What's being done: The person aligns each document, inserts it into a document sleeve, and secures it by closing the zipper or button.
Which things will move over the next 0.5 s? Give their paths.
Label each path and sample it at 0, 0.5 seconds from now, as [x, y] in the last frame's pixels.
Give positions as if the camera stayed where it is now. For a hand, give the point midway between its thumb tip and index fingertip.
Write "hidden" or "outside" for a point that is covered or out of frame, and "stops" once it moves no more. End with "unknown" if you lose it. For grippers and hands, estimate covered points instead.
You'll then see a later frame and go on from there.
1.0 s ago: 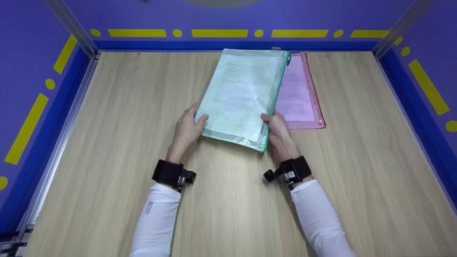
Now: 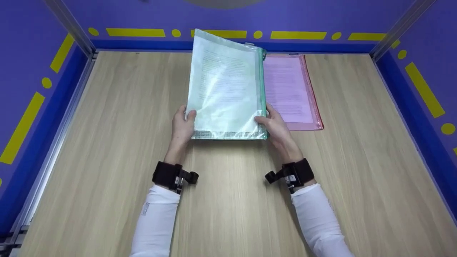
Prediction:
right hand: [261, 111] [253, 119]

